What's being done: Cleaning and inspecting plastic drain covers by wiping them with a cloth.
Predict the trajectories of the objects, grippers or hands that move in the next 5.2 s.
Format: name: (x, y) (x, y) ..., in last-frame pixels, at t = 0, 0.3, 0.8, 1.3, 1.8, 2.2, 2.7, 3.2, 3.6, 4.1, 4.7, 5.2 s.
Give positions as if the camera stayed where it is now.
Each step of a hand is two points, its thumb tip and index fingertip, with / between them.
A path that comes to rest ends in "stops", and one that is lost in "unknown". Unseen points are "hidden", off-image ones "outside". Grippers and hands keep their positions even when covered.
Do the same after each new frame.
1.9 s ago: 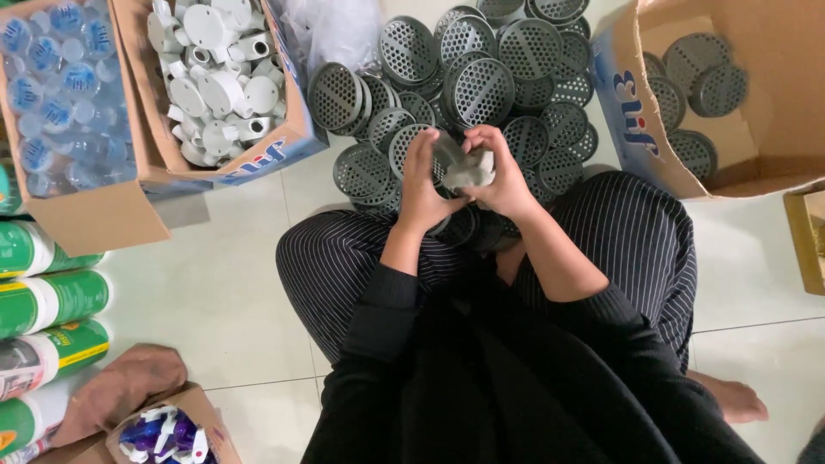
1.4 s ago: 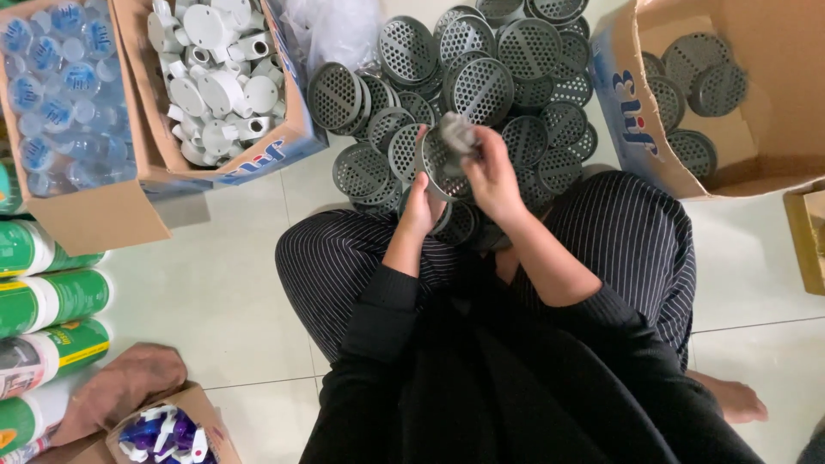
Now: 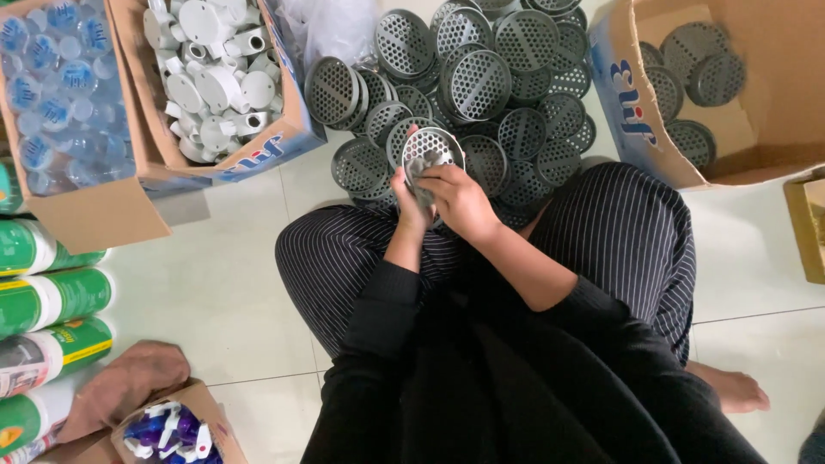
grey wiping cloth: (429, 175) (447, 159) (427, 174) (474, 147) (427, 135) (458, 113) (428, 157) (467, 124) (448, 148) (480, 141) (579, 117) (607, 88)
grey perforated drain cover: (433, 160) (437, 170) (424, 160) (438, 156) (441, 141) (444, 150) (414, 136) (439, 146) (434, 140) (439, 147) (579, 51) (652, 62)
grey perforated drain cover: (402, 143) (402, 143) (402, 143) (402, 143) (402, 143) (402, 143) (402, 143) (402, 143) (402, 143) (402, 143) (402, 143) (422, 129)
left hand: (393, 165)/(422, 150) (413, 162)/(429, 130) (379, 156)/(405, 125) (414, 141)/(416, 135) (415, 146)/(425, 129) (426, 146)/(444, 131) (386, 145)/(398, 128) (423, 152)/(438, 126) (411, 148)/(417, 129) (402, 151)/(426, 128) (406, 138)/(407, 133) (450, 152)/(407, 120)
right hand: (435, 187)/(419, 183) (462, 167)/(447, 147) (427, 198)/(415, 182) (458, 146)/(456, 133) (444, 175)/(418, 147) (467, 143)/(447, 115) (446, 177)/(419, 158) (472, 152)/(461, 119) (448, 184)/(440, 145) (467, 132)/(471, 114) (627, 83)/(593, 58) (644, 78)/(640, 54)

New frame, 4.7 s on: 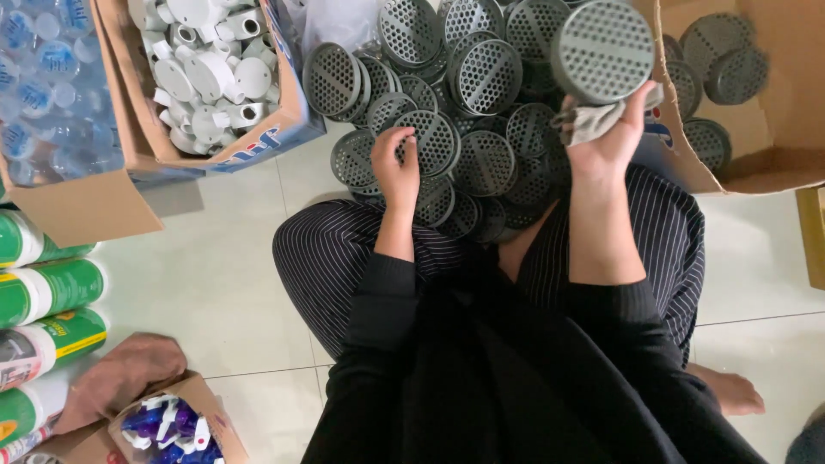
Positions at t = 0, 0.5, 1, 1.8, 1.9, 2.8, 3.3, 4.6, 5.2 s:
grey wiping cloth: (596, 120) (626, 88) (479, 142) (445, 174) (457, 174) (491, 145) (477, 169) (457, 170) (472, 174)
grey perforated drain cover: (603, 52) (677, 66) (700, 61) stops
grey perforated drain cover: (428, 142) (434, 136) (440, 147) (433, 159) (451, 168) (455, 162) (439, 166) (456, 181) (446, 195)
left hand: (412, 135)/(414, 130) (458, 150)/(413, 115) (462, 153)/(411, 109) (462, 169)/(384, 117) (462, 179)/(394, 118) (436, 149)/(434, 167) (404, 152)/(413, 164) (408, 145)/(423, 184) (383, 151)/(411, 181)
right hand: (650, 87)/(614, 57) (667, 80)/(663, 54) (478, 129)/(485, 113) (444, 182)/(427, 150) (448, 178)/(430, 150) (485, 134)/(479, 145) (476, 142)/(459, 159) (445, 170)/(452, 166) (457, 145)/(450, 160)

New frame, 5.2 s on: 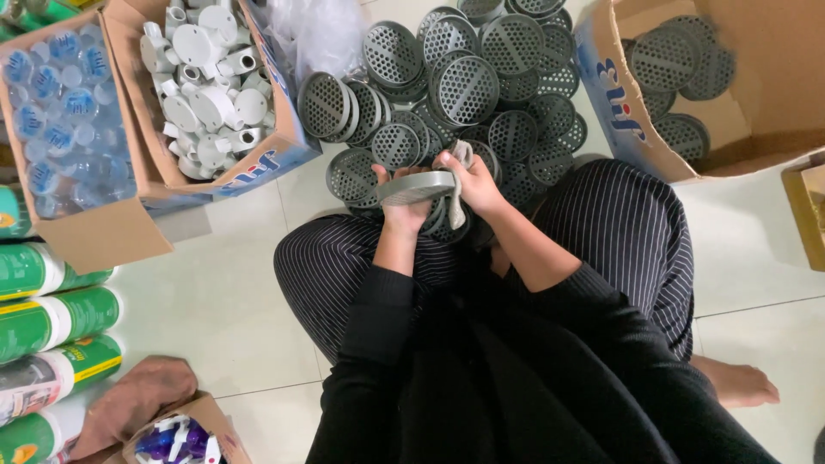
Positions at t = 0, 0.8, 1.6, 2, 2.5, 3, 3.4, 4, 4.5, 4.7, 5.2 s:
grey wiping cloth: (456, 178) (436, 166) (428, 184) (453, 172) (453, 173) (445, 149) (427, 166) (421, 192) (425, 186) stops
grey perforated drain cover: (416, 188) (416, 182) (413, 185) (417, 191) (416, 192) (417, 162) (421, 164) (424, 186) (421, 191) (434, 197) (429, 192)
left hand: (372, 162)/(399, 188) (392, 152)/(396, 181) (386, 160)/(395, 184) (388, 156)/(399, 189) (373, 151)/(402, 149) (372, 162)/(426, 141) (380, 154)/(414, 128) (394, 161)/(410, 131) (393, 158)/(417, 129) (414, 159)/(447, 138) (408, 159)/(438, 138)
right hand: (439, 152)/(434, 166) (415, 181)/(428, 170) (446, 176)/(425, 158) (444, 151)/(433, 156) (431, 166)/(435, 165) (474, 159)/(464, 145) (439, 179)/(434, 166) (429, 190)/(422, 188) (434, 181)/(431, 176) (429, 181)/(421, 172) (443, 176)/(432, 162)

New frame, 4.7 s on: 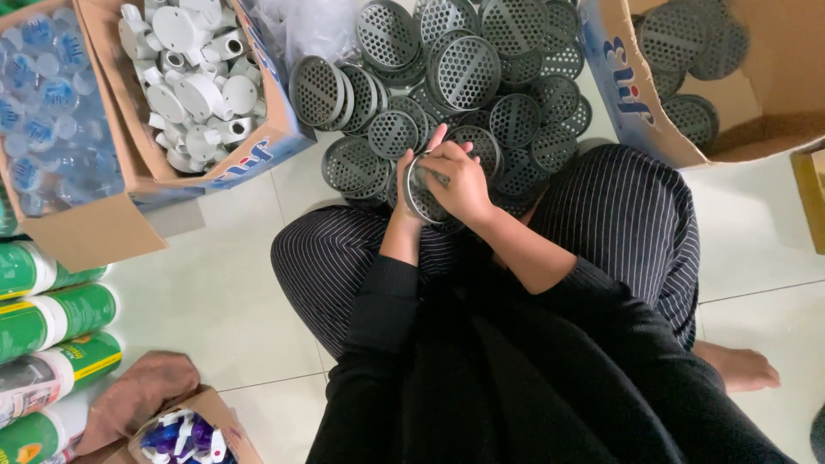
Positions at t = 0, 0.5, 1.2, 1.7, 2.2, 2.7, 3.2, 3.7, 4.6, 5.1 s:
grey wiping cloth: (431, 180) (427, 180) (417, 184) (422, 185) (422, 181) (403, 193) (429, 187) (446, 191) (626, 95) (499, 114)
grey perforated drain cover: (432, 188) (426, 183) (414, 188) (419, 189) (419, 184) (414, 190) (413, 191) (419, 169) (680, 39) (702, 65)
grey perforated drain cover: (316, 92) (316, 92) (316, 92) (316, 92) (316, 92) (316, 92) (316, 92) (316, 92) (311, 89) (376, 116)
left hand: (411, 150)/(445, 126) (405, 149)/(435, 126) (402, 147)/(440, 130) (408, 150)/(446, 133) (407, 146)/(444, 127) (406, 148)/(439, 130) (398, 147)/(433, 121) (394, 140)/(429, 125) (363, 128)/(335, 101) (408, 135)/(404, 127)
right hand: (427, 172)/(418, 163) (441, 168)/(430, 153) (368, 423)/(371, 423) (370, 458)/(373, 435) outside/(348, 463) (408, 208)/(408, 174) (424, 233)/(420, 213) (436, 207)/(435, 186) (648, 85)/(633, 63) (521, 116)/(511, 88)

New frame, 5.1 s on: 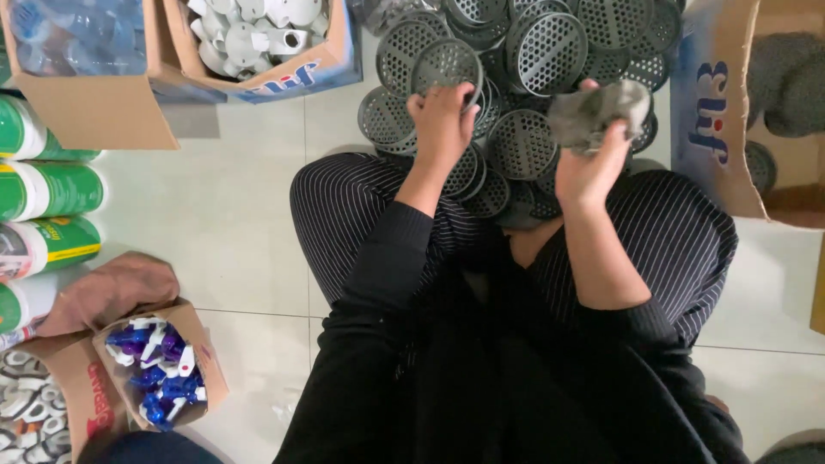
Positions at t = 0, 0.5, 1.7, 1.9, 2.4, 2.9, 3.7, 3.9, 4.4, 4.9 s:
grey wiping cloth: (596, 113) (357, 342) (513, 130) (515, 127) (530, 118) (485, 139) (507, 125) (574, 111) (543, 113) (502, 120)
grey perforated drain cover: (446, 75) (494, 129) (499, 152) (500, 154) (540, 159) (475, 162) (534, 161) (531, 152) (502, 140) (482, 152)
left hand: (475, 106)/(473, 96) (504, 157)/(510, 154) (510, 172)/(497, 170) (518, 187)/(505, 178) (536, 204)/(525, 186) (520, 176)/(526, 153) (534, 213)/(560, 178) (530, 195)/(536, 149) (500, 126)/(483, 150) (459, 120)/(488, 98)
right hand: (622, 123)/(617, 88) (372, 314)/(344, 327) (497, 155)/(515, 122) (501, 149)/(519, 116) (556, 101)/(531, 113) (473, 178)/(471, 134) (573, 100)/(516, 110) (572, 116)/(552, 114) (540, 118)/(552, 111) (493, 142)/(494, 117)

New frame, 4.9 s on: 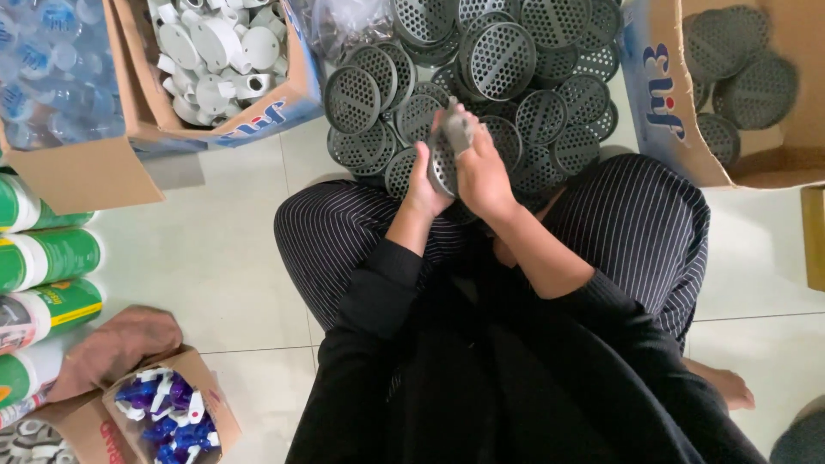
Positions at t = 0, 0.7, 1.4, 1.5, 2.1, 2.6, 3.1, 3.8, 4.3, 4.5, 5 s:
grey wiping cloth: (458, 129) (413, 145) (434, 160) (454, 134) (459, 137) (420, 160) (455, 134) (627, 114) (644, 90) (556, 97) (475, 116)
grey perforated drain cover: (446, 161) (451, 149) (432, 147) (429, 146) (434, 153) (445, 153) (450, 172) (664, 43) (725, 84) stops
grey perforated drain cover: (352, 99) (352, 99) (352, 99) (352, 99) (352, 99) (352, 99) (352, 99) (356, 96) (366, 98) (420, 90) (458, 140)
left hand: (419, 134)/(444, 110) (412, 131)/(441, 108) (396, 132)/(416, 101) (397, 134)/(418, 101) (400, 130)/(426, 105) (403, 145)/(427, 121) (422, 128)/(462, 134) (410, 92)/(395, 67) (400, 110)/(398, 106) (445, 118)/(444, 111) (470, 152)/(465, 128)
right hand: (453, 150)/(450, 127) (418, 180)/(409, 149) (428, 189)/(424, 160) (444, 165)/(443, 138) (460, 153)/(446, 133) (413, 191)/(411, 177) (450, 153)/(446, 114) (697, 68)/(644, 52) (692, 73)/(655, 51) (591, 71)/(564, 63) (464, 142)/(477, 105)

